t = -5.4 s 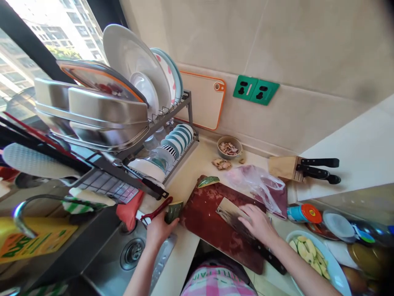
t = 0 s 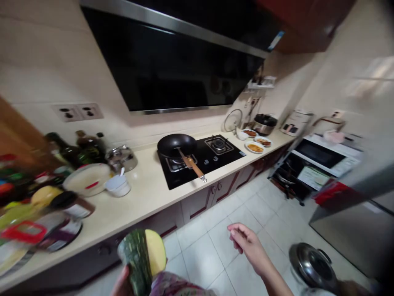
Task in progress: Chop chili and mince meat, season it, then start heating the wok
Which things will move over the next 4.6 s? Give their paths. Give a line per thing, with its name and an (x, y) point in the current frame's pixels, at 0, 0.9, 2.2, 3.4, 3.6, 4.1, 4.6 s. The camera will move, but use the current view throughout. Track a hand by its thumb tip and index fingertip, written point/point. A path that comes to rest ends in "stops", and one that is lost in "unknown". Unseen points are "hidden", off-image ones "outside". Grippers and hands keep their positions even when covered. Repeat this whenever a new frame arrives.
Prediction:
large dark green squash piece: (135, 259) (274, 159) (273, 138) stops
small pale yellow squash wedge with green skin: (156, 252) (275, 170) hidden (275, 139) stops
roll of plastic bags: hidden hidden (268, 117) (298, 114) (296, 124) (294, 128) (298, 130)
left hand: (130, 268)/(134, 254) (274, 158)/(277, 160) (276, 137)/(271, 139) (293, 107)/(290, 106) (295, 113)/(293, 113) (294, 118)/(290, 120) (298, 117)/(296, 122)
right hand: (229, 228)/(227, 230) (308, 184)/(301, 190) unknown

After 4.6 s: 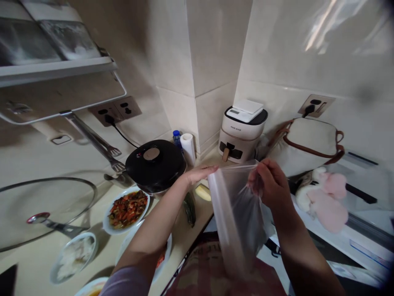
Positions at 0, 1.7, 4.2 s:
roll of plastic bags: (224, 220) (210, 141) (214, 143)
clear plastic bag: (247, 210) hidden (164, 253)
left hand: (218, 167)/(220, 177) (218, 130)/(211, 132) (141, 272)/(155, 264)

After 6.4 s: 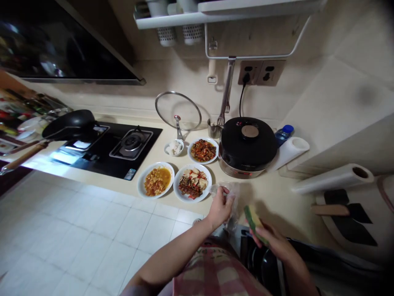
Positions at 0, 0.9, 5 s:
clear plastic bag: (228, 204) (216, 271) hidden
left hand: (233, 194)/(231, 191) (218, 273)/(223, 274) (143, 230)/(142, 230)
right hand: (251, 221)/(247, 224) (220, 294)/(225, 270) unknown

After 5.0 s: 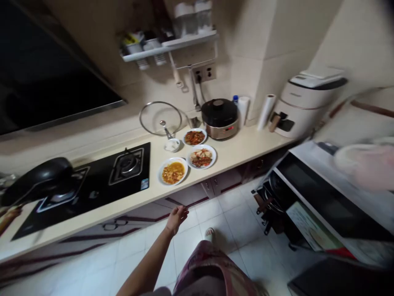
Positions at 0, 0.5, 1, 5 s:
white shallow bowl for tomato and egg: (173, 171) (170, 169) (136, 201) hidden
left hand: (186, 204)/(185, 207) (168, 180)/(168, 179) (131, 213)/(134, 209) unknown

